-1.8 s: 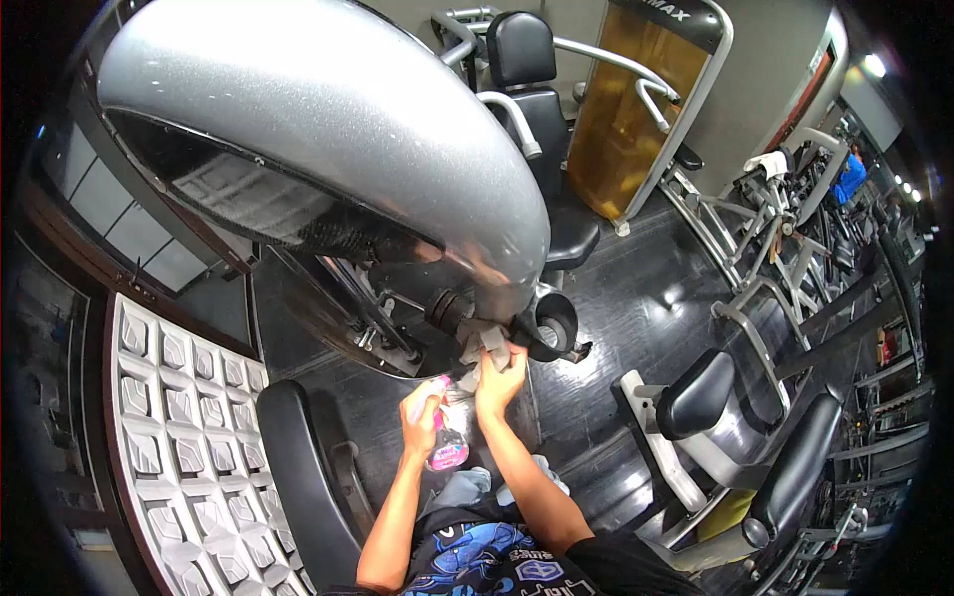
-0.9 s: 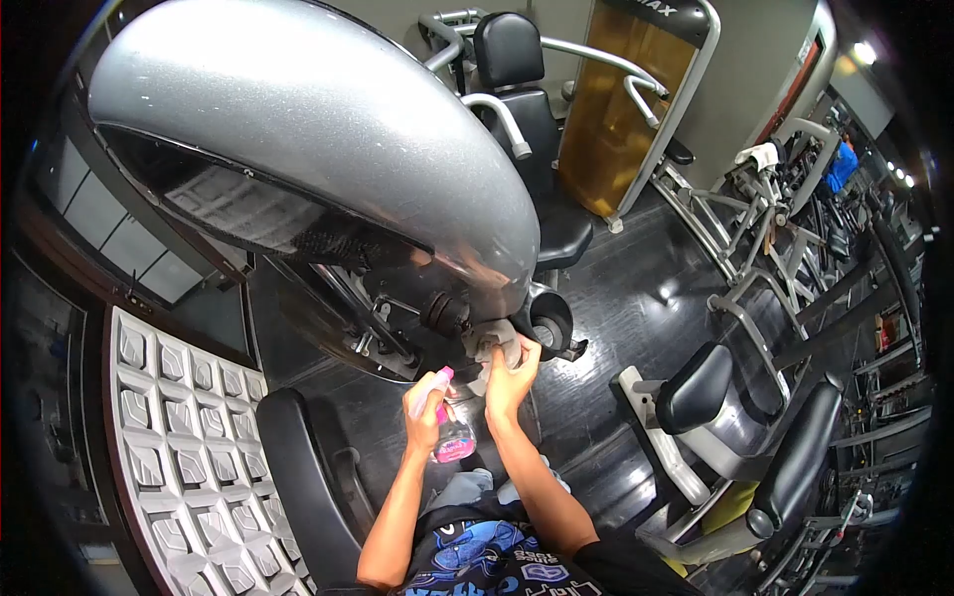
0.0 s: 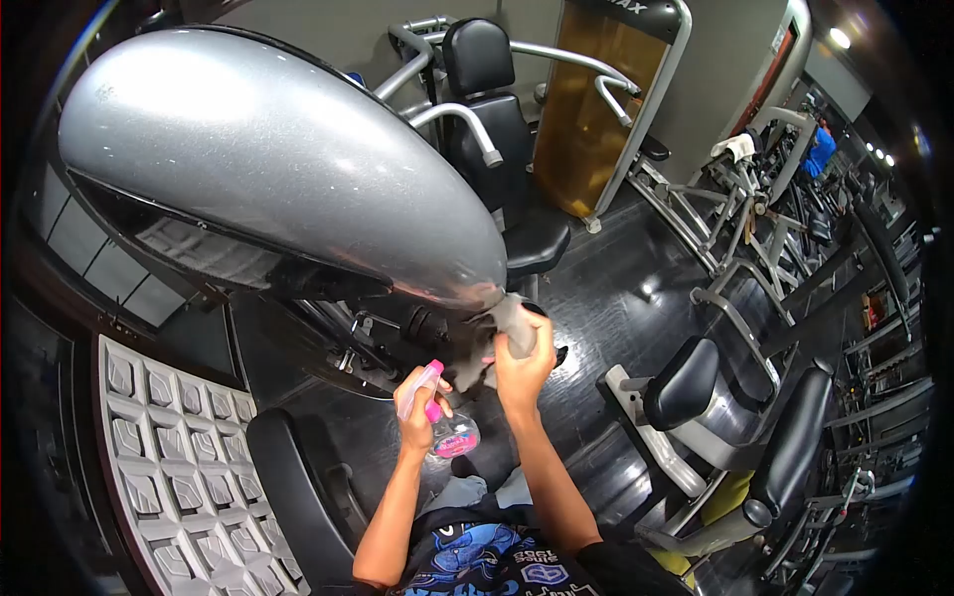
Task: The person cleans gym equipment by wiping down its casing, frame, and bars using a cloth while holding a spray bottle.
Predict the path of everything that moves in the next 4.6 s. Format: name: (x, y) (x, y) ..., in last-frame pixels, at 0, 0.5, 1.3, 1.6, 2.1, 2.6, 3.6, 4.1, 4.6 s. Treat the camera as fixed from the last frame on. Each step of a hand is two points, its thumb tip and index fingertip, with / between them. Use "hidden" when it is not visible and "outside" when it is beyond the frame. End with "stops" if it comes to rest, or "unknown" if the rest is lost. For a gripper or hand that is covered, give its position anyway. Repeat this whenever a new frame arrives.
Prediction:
clear spray bottle with pink nozzle: (446, 419) (439, 421) (446, 416) (453, 411) (451, 445) (486, 448) (343, 409) (294, 391) (251, 413)
gray cleaning cloth: (499, 331) (449, 334) (499, 313) (492, 332) (473, 340) (483, 332) (443, 331) (362, 295) (325, 300)
left hand: (427, 382)/(445, 380) (414, 385)/(432, 382) (428, 389)/(449, 380) (438, 388)/(452, 367) (434, 425)/(430, 410) (462, 416)/(465, 417) (361, 376)/(364, 369) (304, 373)/(318, 362) (244, 386)/(272, 379)
right hand: (494, 338)/(514, 316) (450, 342)/(458, 322) (498, 315)/(521, 281) (484, 341)/(511, 318) (475, 347)/(455, 337) (489, 334)/(485, 324) (466, 329)/(454, 304) (380, 316)/(346, 272) (360, 319)/(312, 281)

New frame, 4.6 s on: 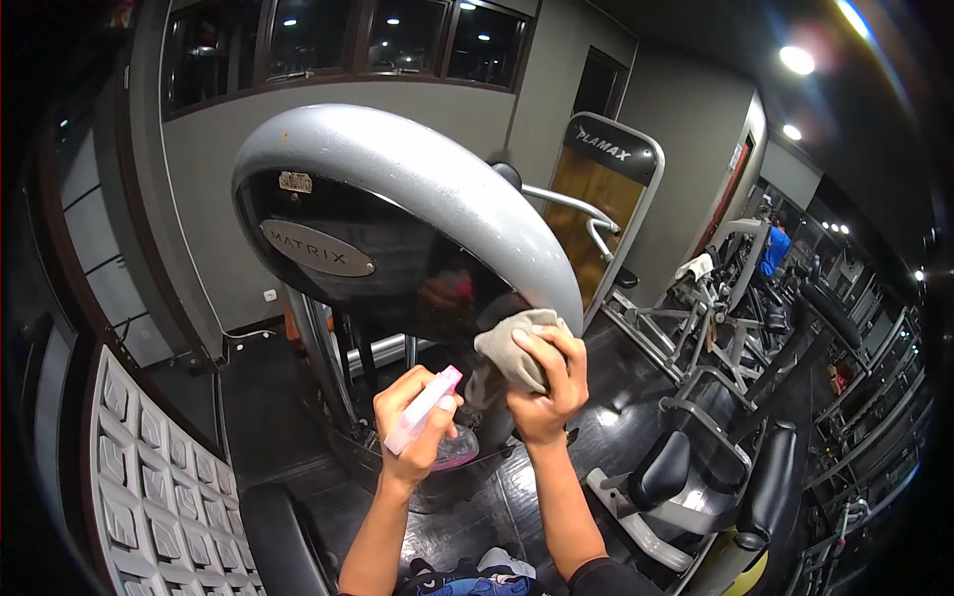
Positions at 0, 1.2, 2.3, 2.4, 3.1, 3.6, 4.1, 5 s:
clear spray bottle with pink nozzle: (437, 425) (433, 405) (452, 410) (448, 408) (393, 325) (344, 305) stops
gray cleaning cloth: (514, 350) (479, 369) (523, 337) (524, 334) (547, 289) (492, 274) (507, 296) (501, 302)
left hand: (450, 399)/(455, 402) (446, 376)/(453, 380) (452, 372)/(454, 359) (447, 364)/(451, 356) (418, 282)/(425, 296) (366, 282)/(379, 294) (367, 299)/(374, 297) (368, 297)/(375, 291)
right hand: (521, 366)/(528, 335) (483, 386)/(474, 357) (530, 341)/(519, 296) (529, 355)/(517, 314) (536, 303)/(568, 250) (507, 286)/(527, 231) (519, 285)/(563, 248) (474, 295)/(534, 277)

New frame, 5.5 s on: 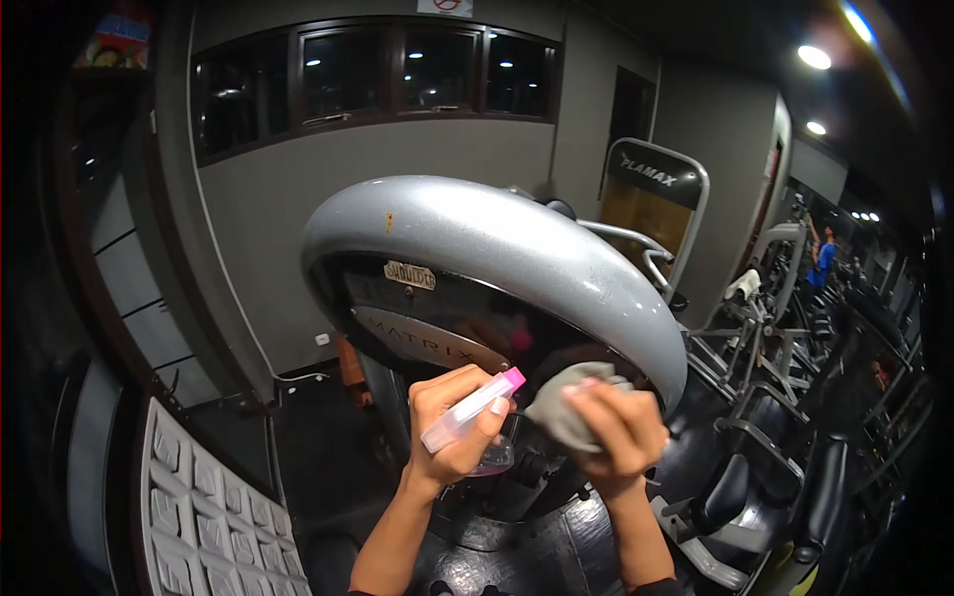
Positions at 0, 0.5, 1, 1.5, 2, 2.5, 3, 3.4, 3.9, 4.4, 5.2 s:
clear spray bottle with pink nozzle: (477, 425) (474, 493) (478, 522) (477, 481) (456, 485) (429, 446) (432, 432) (430, 420) (410, 435) (393, 447) (392, 494)
gray cleaning cloth: (569, 405) (543, 437) (547, 439) (577, 428) (500, 388) (529, 355) (533, 296) (524, 285) (477, 330) (468, 363) (507, 457)
left hand: (503, 404)/(507, 404) (485, 469)/(489, 465) (480, 489)/(481, 482) (467, 435)/(472, 422) (443, 440)/(452, 419) (422, 396)/(437, 384) (429, 386)/(448, 376) (427, 377)/(447, 366) unknown
right hand: (570, 417)/(573, 393) (549, 448)/(537, 426) (560, 445)/(551, 422) (593, 430)/(591, 396) (510, 376)/(499, 356) (558, 350)/(542, 306) (567, 276)/(571, 212) (536, 214)/(538, 171) (507, 328)/(484, 286) (486, 381)/(490, 366) (502, 424)/(508, 416)

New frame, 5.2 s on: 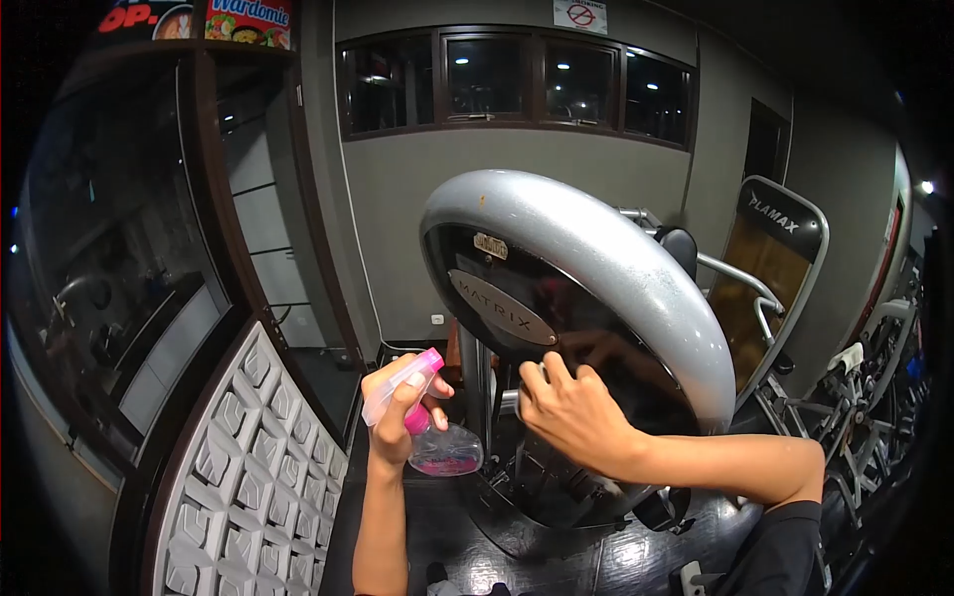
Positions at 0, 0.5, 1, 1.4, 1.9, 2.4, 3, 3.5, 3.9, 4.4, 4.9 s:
clear spray bottle with pink nozzle: (422, 420) (431, 422) (444, 394) (409, 390) (415, 384) (415, 373) (414, 341) (412, 316) (416, 290) (390, 318) (369, 316)
gray cleaning cloth: (540, 435) (567, 449) (528, 355) (507, 366) (513, 408) (485, 342) (485, 291) (506, 265) (546, 295) (482, 266) (456, 253)
left hand: (415, 381)/(440, 380) (430, 380)/(453, 379) (436, 351)/(463, 354) (407, 349)/(431, 353) (417, 348)/(441, 356) (421, 338)/(443, 350) (419, 304)/(448, 313) (410, 271)/(450, 274) (422, 229)/(459, 224) (400, 271)/(426, 277) (379, 278)/(408, 279)
right hand: (545, 404)/(552, 398) (540, 385)/(538, 375) (517, 304)/(517, 289) (499, 328)/(499, 315) (489, 359)/(493, 347) (500, 325)/(491, 297) (518, 279)/(493, 250) (560, 235)/(515, 192) (589, 279)/(540, 232) (508, 226)/(475, 199) (489, 231)/(460, 199)

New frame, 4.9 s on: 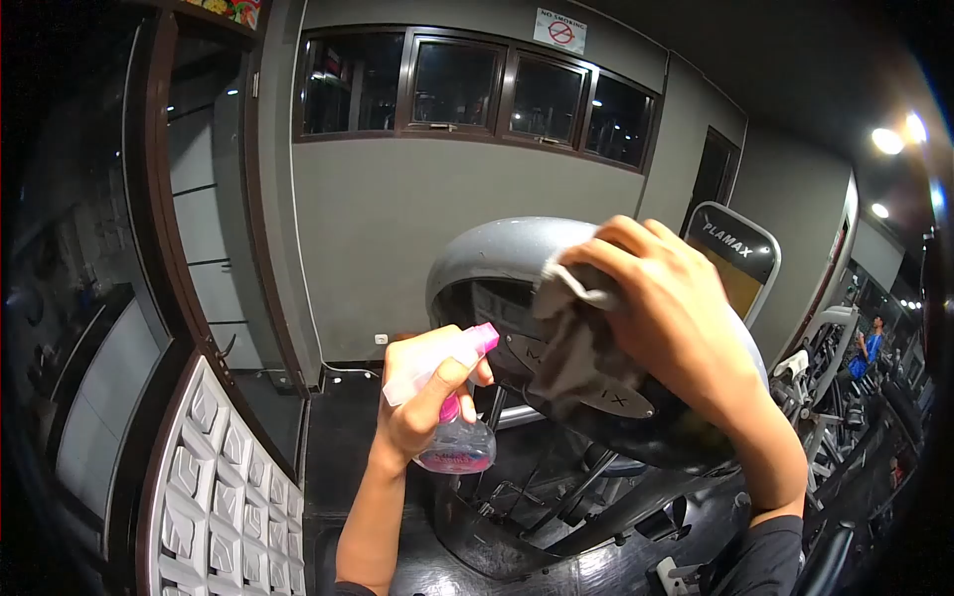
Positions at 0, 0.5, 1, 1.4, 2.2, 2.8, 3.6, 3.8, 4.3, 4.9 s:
clear spray bottle with pink nozzle: (449, 407) (464, 406) (471, 435) (489, 456) (457, 455) (438, 442) (439, 415) (442, 402) (434, 371) (435, 351)
gray cleaning cloth: (574, 328) (592, 360) (568, 365) (548, 375) (556, 425) (541, 427) (518, 400) (502, 388) (496, 384) (522, 374)
left hand: (467, 359)/(492, 353) (480, 362)/(503, 364) (483, 393)/(499, 395) (497, 411)/(513, 413) (465, 412)/(484, 416) (447, 401)/(464, 408) (451, 389)/(468, 401) (456, 376)/(471, 395) (450, 346)/(463, 361) (448, 334)/(462, 349)
right hand: (612, 303)/(586, 264) (613, 357)/(584, 317) (577, 388)/(566, 360) (549, 412)/(545, 381) (568, 444)/(566, 426) (559, 437)/(558, 424) (530, 420)/(507, 391) (513, 403)/(492, 377) (508, 396)/(491, 372) (539, 391)/(517, 367)

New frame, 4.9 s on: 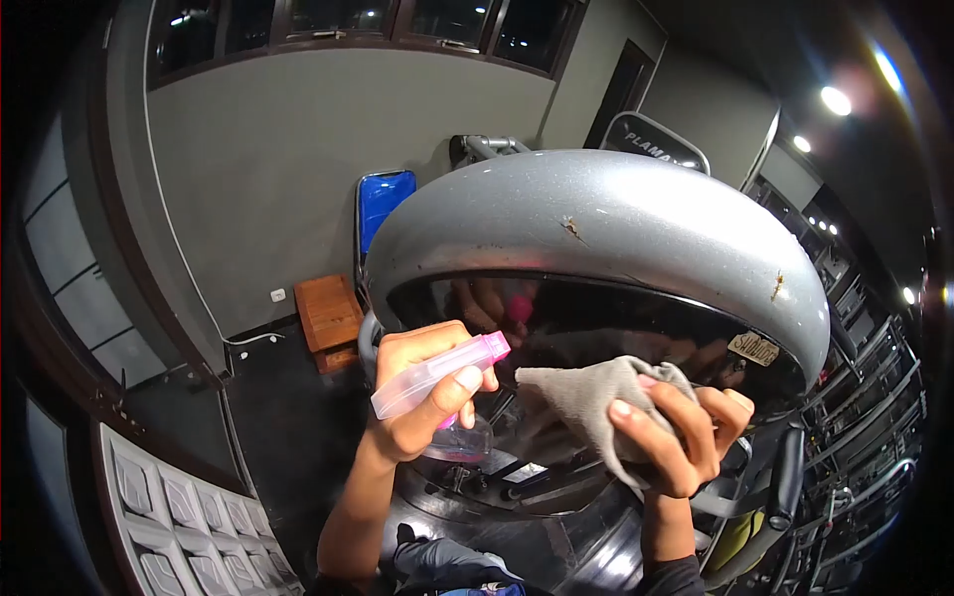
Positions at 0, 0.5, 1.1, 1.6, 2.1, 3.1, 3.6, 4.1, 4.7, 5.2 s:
clear spray bottle with pink nozzle: (447, 404) (476, 374) (487, 362) (468, 354) (392, 299) (374, 249) (375, 247) (373, 251) (362, 266) (362, 280)
gray cleaning cloth: (598, 407) (642, 401) (600, 389) (647, 351) (653, 329) (709, 264) (678, 270) (650, 247) (484, 259) (491, 300)
left hand: (473, 376)/(485, 381) (517, 365)/(526, 360) (517, 365)/(536, 350) (503, 323)/(522, 330) (430, 253)/(465, 283) (410, 194)/(463, 239) (417, 184)/(457, 234) (417, 192)/(430, 251) (394, 217)/(430, 264) (379, 254)/(422, 289)
right hand: (619, 422)/(605, 409) (658, 398)/(666, 395) (617, 403)/(612, 384) (670, 370)/(703, 327) (716, 331)/(765, 268) (766, 255)/(809, 210) (691, 262)/(756, 228) (678, 240)/(723, 184) (505, 270)/(529, 195) (540, 305)/(582, 269)

